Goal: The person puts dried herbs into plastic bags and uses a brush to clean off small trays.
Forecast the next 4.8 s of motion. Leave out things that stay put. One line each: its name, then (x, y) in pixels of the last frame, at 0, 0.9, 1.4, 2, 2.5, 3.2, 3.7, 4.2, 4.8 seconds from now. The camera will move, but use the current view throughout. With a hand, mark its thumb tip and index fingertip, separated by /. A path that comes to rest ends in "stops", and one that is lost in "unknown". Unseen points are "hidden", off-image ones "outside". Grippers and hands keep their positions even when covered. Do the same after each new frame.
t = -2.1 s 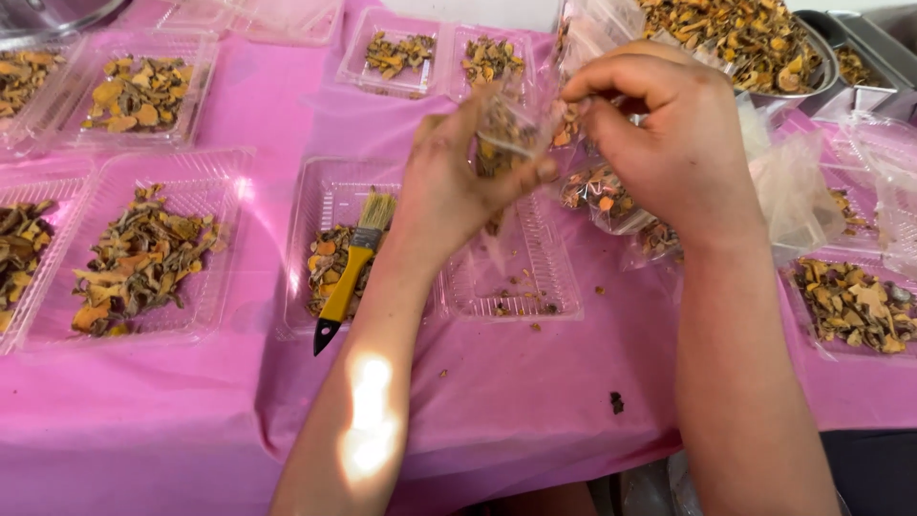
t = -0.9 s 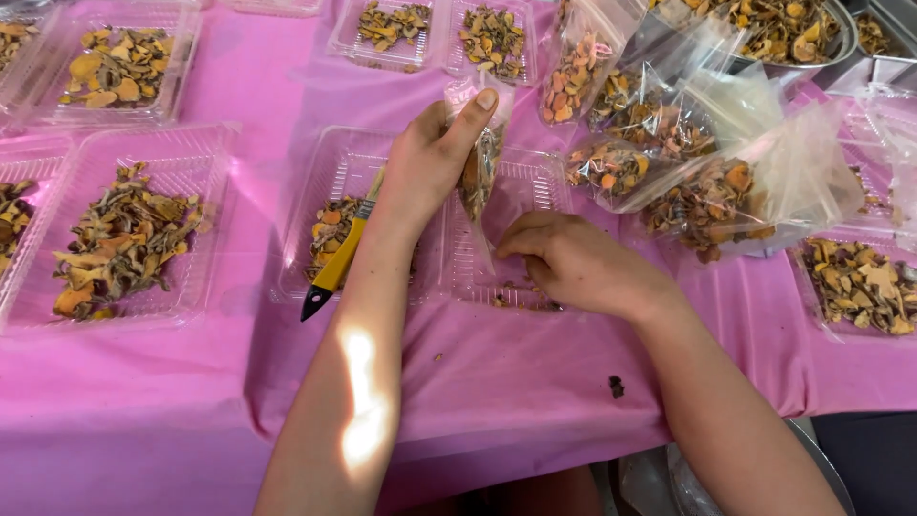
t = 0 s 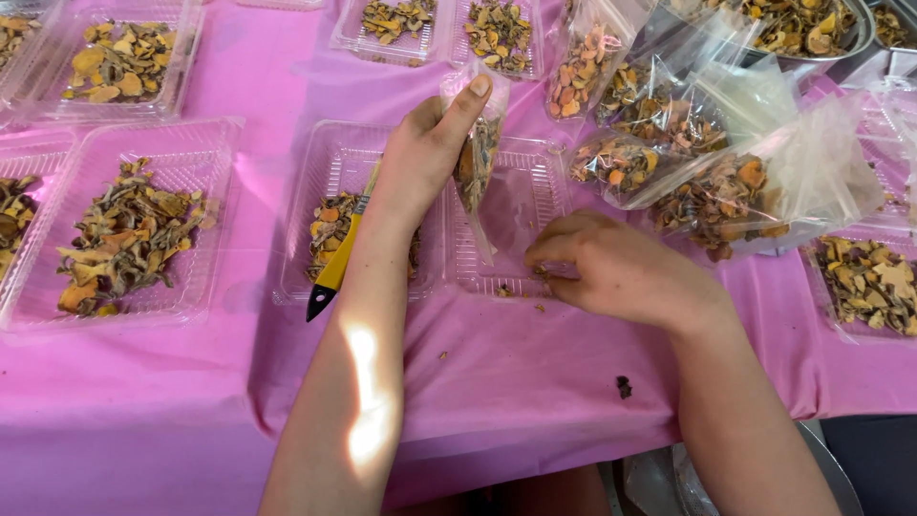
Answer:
clear zip bag of dried herbs: (476, 161) (464, 155) (529, 118) (525, 107) (514, 95) (509, 86) (498, 76) (540, 89) (605, 41)
left hand: (482, 78)/(443, 133) (469, 72)/(431, 133) (580, 165)/(514, 40) (588, 154)/(494, 23) (541, 129)/(486, 28) (541, 120)/(466, 18) (570, 126)/(463, 13) (546, 84)/outside outside/(533, 7)
right hand: (545, 287)/(526, 269) (550, 268)/(545, 281) (621, 95)/(609, 83) (554, 78)/(577, 38) (510, 175)/(506, 135) (489, 175)/(491, 129) (493, 107)/(524, 112) (559, 23)/(566, 34) (645, 14)/(646, 1)

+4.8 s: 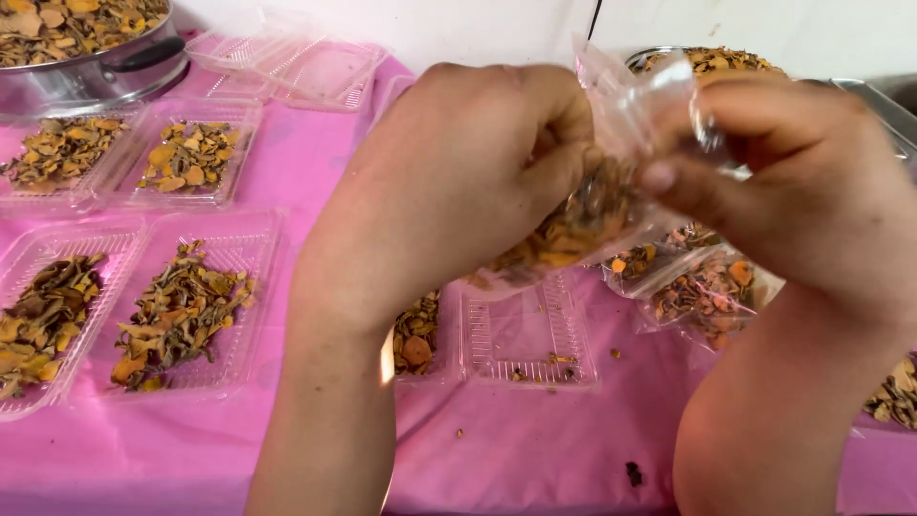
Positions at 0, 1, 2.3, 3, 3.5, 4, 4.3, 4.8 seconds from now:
clear zip bag of dried herbs: (602, 193) (732, 112) (545, 214) (553, 208) (563, 202) (604, 178) (597, 194) (585, 197)
left hand: (560, 148)/(546, 175) (460, 152)/(430, 144) (586, 128)/(586, 137) (596, 102)/(594, 105) (598, 106)/(599, 121) (583, 88)/(589, 84) (562, 64)/(554, 102) (578, 92)/(579, 105)
right hand: (633, 172)/(634, 157) (637, 169)/(647, 190) (599, 150)/(598, 140) (640, 147)/(640, 112) (633, 126)/(651, 78) (683, 86)/(683, 74) (683, 91)/(677, 77) (655, 107)/(662, 88)

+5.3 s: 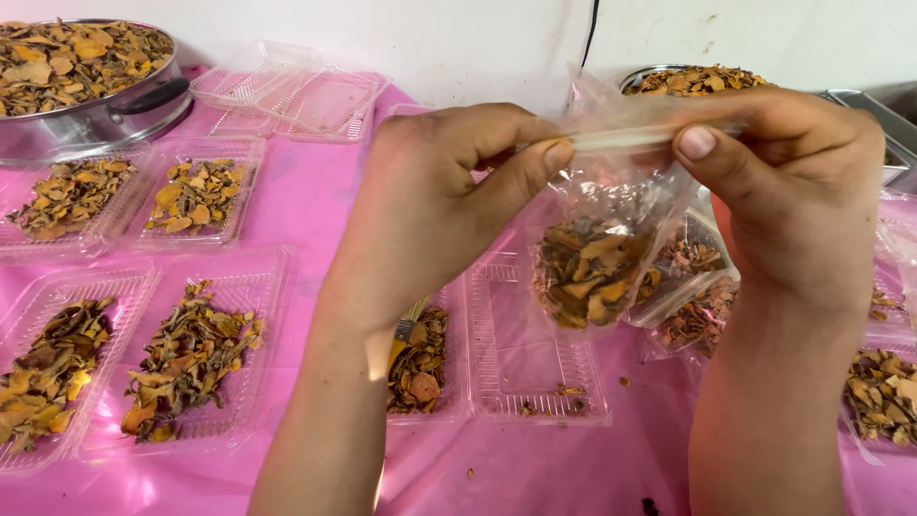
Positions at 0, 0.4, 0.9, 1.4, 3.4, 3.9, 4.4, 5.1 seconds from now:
clear zip bag of dried herbs: (602, 229) (590, 224) (609, 234) (587, 241) hidden hidden hidden hidden
yellow-handled brush: (407, 324) (407, 324) (407, 324) (407, 324) (407, 324) (407, 324) (368, 385) (550, 192)
left hand: (563, 153)/(561, 157) (553, 143)/(549, 158) (566, 170)/(544, 188) (548, 157)/(458, 193) unknown
right hand: (678, 135)/(671, 118) (637, 161)/(654, 111) (624, 145)/(696, 105) (636, 142)/(663, 85) (719, 109)/(712, 65) (682, 129)/(671, 95) (427, 352)/(326, 348) (531, 206)/(524, 189)

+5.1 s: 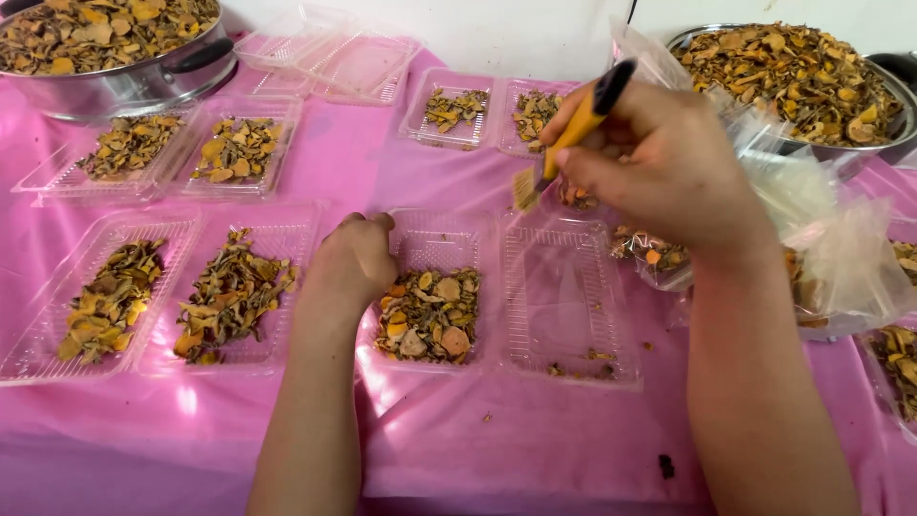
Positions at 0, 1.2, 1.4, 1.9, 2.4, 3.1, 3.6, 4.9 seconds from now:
yellow-handled brush: (576, 132) (564, 251) (571, 253) (558, 260) (557, 251) (551, 263) (519, 270) (573, 251)
left hand: (370, 261)/(384, 239) (485, 283)/(497, 273) (477, 263)/(491, 253) (444, 220)/(465, 200) (447, 208)/(464, 203) (452, 217)/(464, 196) (463, 238)/(461, 191) (472, 262)/(476, 261)
right hand: (558, 157)/(551, 138) (537, 234)/(549, 243) (567, 231)/(578, 223) (581, 231)/(578, 215) (591, 234)/(585, 221) (550, 260)/(553, 242) (504, 277)/(502, 261) (561, 244)/(558, 240)

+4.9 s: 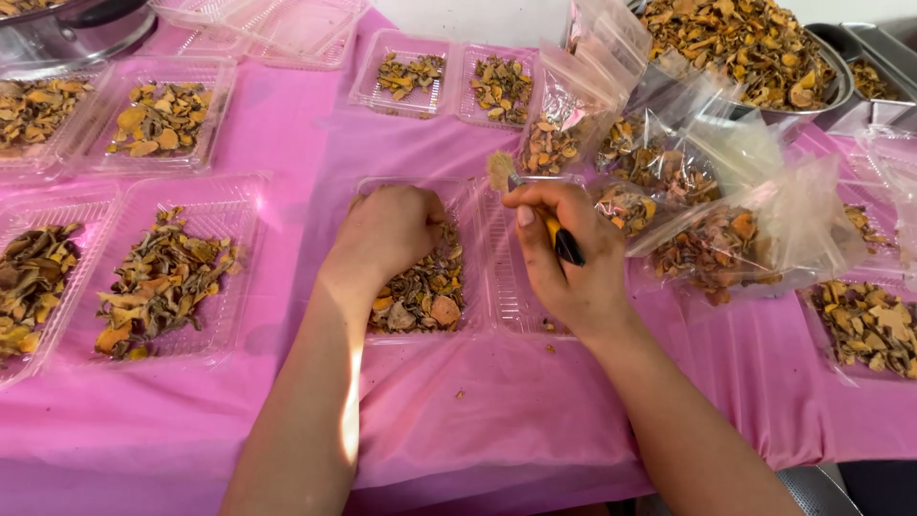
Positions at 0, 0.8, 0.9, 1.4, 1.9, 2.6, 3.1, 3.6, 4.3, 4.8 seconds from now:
yellow-handled brush: (537, 211) (521, 220) (523, 219) (508, 223) (507, 221) (594, 176) (561, 194) (524, 215) (519, 225) (486, 231)
small dried herb piece: hidden (432, 206) (433, 204) (419, 170) (418, 166) (532, 237) hidden hidden hidden hidden
small dried herb piece: hidden hidden hidden hidden hidden hidden hidden (424, 210) (415, 176) (409, 176)
left hand: (433, 232)/(437, 231) (425, 209)/(436, 207) (422, 208)/(433, 205) (416, 178)/(433, 168) (421, 165)/(433, 149) (521, 222)/(532, 209) (409, 264)/(400, 262) (421, 215)/(425, 216) (407, 182)/(421, 174) (417, 183)/(432, 173)
right hand: (525, 205)/(522, 201) (524, 213)/(515, 210) (523, 215)/(517, 210) (517, 233)/(500, 217) (508, 221)/(499, 217) (609, 165)/(594, 165) (562, 184)/(553, 183) (541, 212)/(522, 206) (542, 222)/(520, 210) (482, 234)/(476, 230)

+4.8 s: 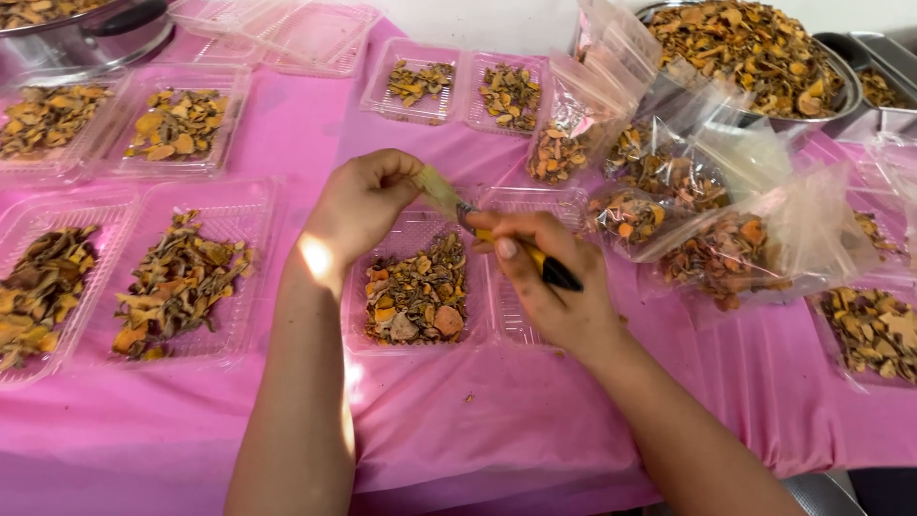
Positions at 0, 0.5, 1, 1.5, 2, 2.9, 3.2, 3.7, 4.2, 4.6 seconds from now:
yellow-handled brush: (497, 235) (572, 188) (546, 207) (526, 248) (520, 230) (605, 198) (590, 205) (540, 230) stops
small brown dried herb strip: hidden hidden hidden (436, 209) (436, 194) (557, 269) (557, 273) hidden hidden hidden
left hand: (428, 188)/(443, 178) (459, 244)/(453, 215) (449, 240)/(452, 238) (429, 205)/(445, 192) (443, 196)/(465, 178) (543, 244)/(531, 201) (463, 305)/(443, 265) (465, 284)/(447, 269) (440, 227)/(448, 218) (440, 221)/(449, 208)
right hand: (494, 238)/(487, 234) (579, 184)/(564, 183) (545, 205)/(535, 205) (526, 228)/(507, 236) (529, 228)/(511, 219) (648, 170)/(611, 183) (614, 179)/(587, 192) (539, 211)/(518, 216) (543, 217)/(520, 217) (552, 221)/(526, 219)

